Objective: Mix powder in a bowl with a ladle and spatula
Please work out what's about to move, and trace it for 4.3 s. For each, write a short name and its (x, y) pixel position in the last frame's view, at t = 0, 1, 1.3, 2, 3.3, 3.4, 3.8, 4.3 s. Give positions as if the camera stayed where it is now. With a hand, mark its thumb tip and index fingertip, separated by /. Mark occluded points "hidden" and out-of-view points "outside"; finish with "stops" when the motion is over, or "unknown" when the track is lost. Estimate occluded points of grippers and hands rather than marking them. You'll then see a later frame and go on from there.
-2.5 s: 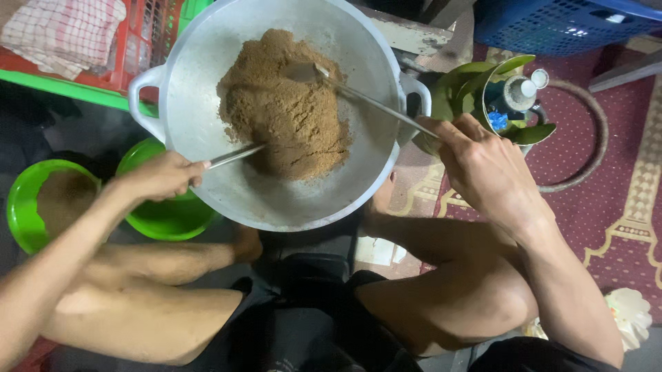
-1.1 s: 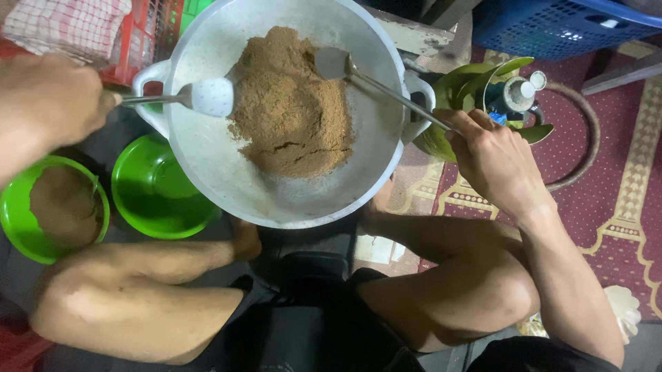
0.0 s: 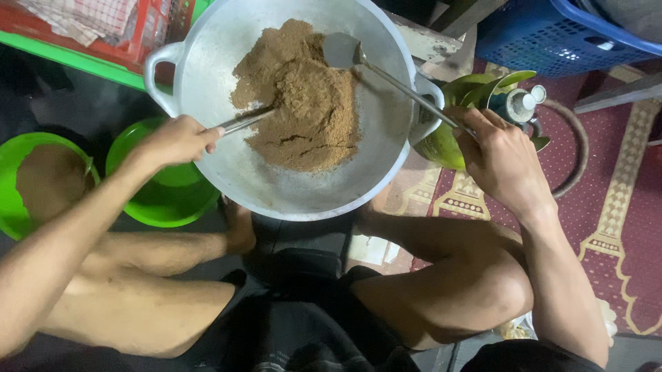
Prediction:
perforated metal spatula: (246, 120) (215, 56) (205, 47) (208, 72) (207, 58) (204, 56) (201, 59) (189, 57)
solid metal ladle: (398, 85) (362, 121) (352, 107) (348, 120) (358, 96) (367, 98) (349, 48) (361, 13)
left hand: (223, 129)/(211, 154) (173, 123)/(176, 136) (164, 115)/(171, 124) (162, 136)/(159, 141) (161, 125)/(159, 126) (158, 125)/(155, 127) (155, 125)/(153, 126) (147, 126)/(145, 128)
right hand: (458, 135)/(448, 112) (409, 152)/(395, 130) (419, 149)/(397, 120) (439, 168)/(395, 143) (406, 124)/(388, 104) (425, 122)/(433, 134) (402, 66)/(395, 60) (419, 23)/(418, 11)

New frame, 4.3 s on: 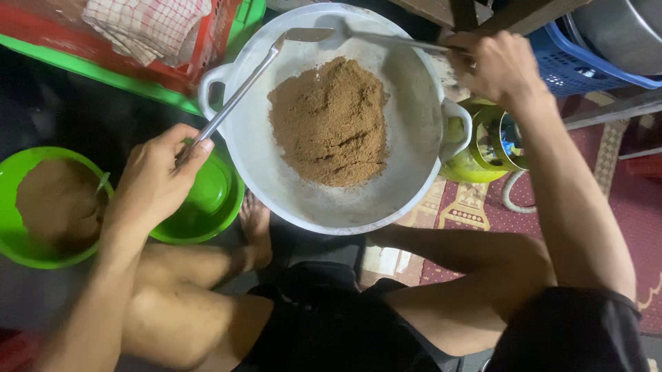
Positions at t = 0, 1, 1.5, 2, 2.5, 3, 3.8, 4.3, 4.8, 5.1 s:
perforated metal spatula: (251, 79) (258, 83) (255, 85) (259, 92) (260, 99) (258, 101) (235, 119) (238, 132) (274, 160) (291, 172)
solid metal ladle: (398, 41) (354, 93) (420, 50) (425, 57) (428, 118) (414, 127) (444, 114) (443, 117) (442, 115) (447, 109)
left hand: (209, 144)/(201, 146) (213, 147)/(204, 149) (209, 148)/(200, 152) (210, 148)/(203, 157) (205, 149)/(212, 155) (209, 153)/(200, 159) (180, 116)/(125, 120) (206, 116)/(197, 123) (253, 163)/(232, 184) (271, 181)/(260, 206)
right hand: (455, 53)/(450, 42) (408, 93)/(399, 87) (502, 59)/(508, 63) (502, 66)/(488, 52) (473, 124)/(467, 124) (473, 154)/(446, 134) (507, 162)/(496, 143) (512, 168)/(496, 143) (514, 169)/(494, 141) (514, 161)/(495, 135)

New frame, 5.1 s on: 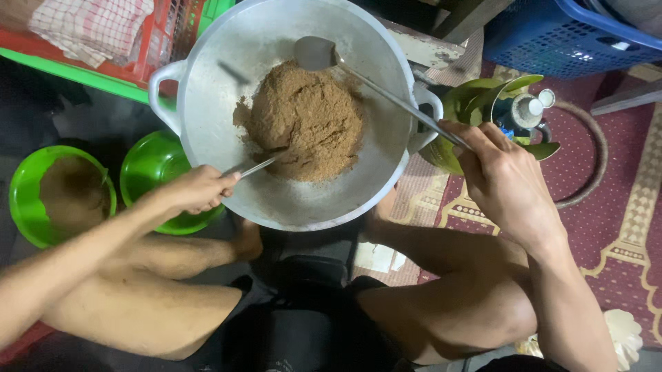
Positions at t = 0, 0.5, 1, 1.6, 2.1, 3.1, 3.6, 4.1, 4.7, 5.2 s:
perforated metal spatula: (259, 166) (257, 140) (190, 110) (167, 84) (195, 107) (254, 157) (244, 122) (210, 128) (214, 165) (267, 169)
solid metal ladle: (388, 95) (390, 92) (395, 100) (387, 104) (383, 103) (376, 93) (382, 87) (390, 86) (379, 103) (378, 105)
left hand: (237, 175)/(227, 200) (223, 174)/(218, 184) (133, 139)/(107, 142) (76, 52)/(49, 60) unknown

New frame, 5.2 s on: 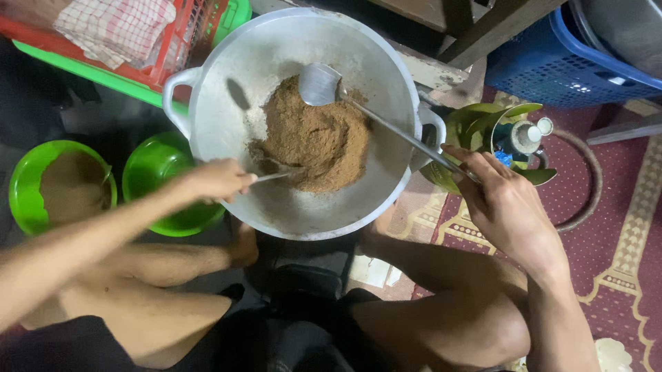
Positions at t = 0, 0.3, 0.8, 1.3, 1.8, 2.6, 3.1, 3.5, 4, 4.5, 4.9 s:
perforated metal spatula: (271, 177) (301, 185) (282, 155) (270, 161) (209, 172) (228, 141) (277, 177) (317, 172) (326, 147) (280, 140) (229, 164)
solid metal ladle: (385, 123) (387, 120) (397, 113) (407, 106) (402, 113) (405, 115) (401, 115) (401, 113) (403, 106) stops
left hand: (254, 179)/(244, 196) (275, 199)/(275, 216) (266, 182)/(271, 202) (235, 200)/(234, 204) (132, 170)/(139, 179) (208, 109)/(213, 115) (250, 181)/(246, 173) (291, 183)/(287, 194) (299, 172)/(305, 188) (254, 187)/(267, 197) (175, 182)/(161, 192)
right hand: (461, 181)/(446, 146) (459, 176)/(446, 144) (465, 170)/(454, 142) (475, 172)/(463, 138) (466, 173)/(458, 143) (466, 176)/(460, 145) (462, 175)/(458, 143) (460, 170)/(456, 138) (461, 168)/(460, 137) stops

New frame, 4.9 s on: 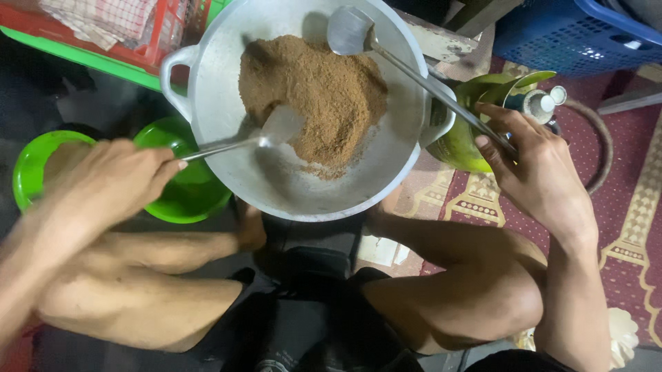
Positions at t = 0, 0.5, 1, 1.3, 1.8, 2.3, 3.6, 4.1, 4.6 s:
perforated metal spatula: (233, 146) (198, 141) (243, 142) (258, 153) (297, 170) (324, 134) (278, 122) (215, 144) (220, 126)
left hand: (179, 166)/(166, 177) (164, 130)/(154, 107) (217, 125)/(211, 117) (228, 141)/(218, 127) (271, 170)/(246, 169) (295, 152)/(291, 169) (244, 173)/(253, 182) (150, 158)/(147, 162) (198, 94)/(202, 100)

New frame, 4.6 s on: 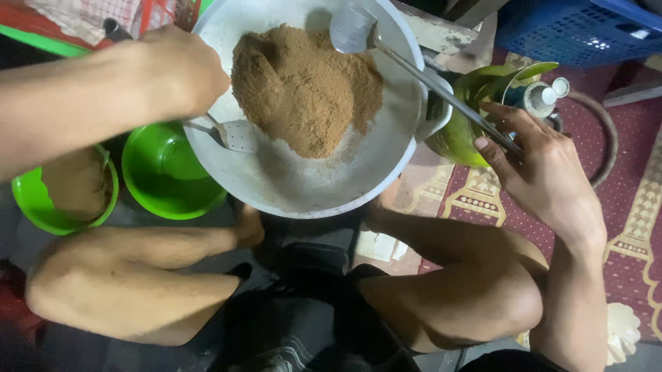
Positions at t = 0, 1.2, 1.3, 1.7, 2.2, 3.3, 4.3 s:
perforated metal spatula: (212, 122) (320, 137) (323, 129) (316, 104) (289, 102) (249, 134) (242, 137)
solid metal ladle: (420, 75) (407, 74) (413, 72) (416, 71) (421, 71) (415, 77) (411, 86)
left hand: (189, 89)/(194, 95) (299, 152)/(287, 169) (302, 149)/(296, 164) (301, 139)/(309, 149) (283, 145)/(297, 158) (198, 138)/(182, 141) (195, 134)/(197, 132)

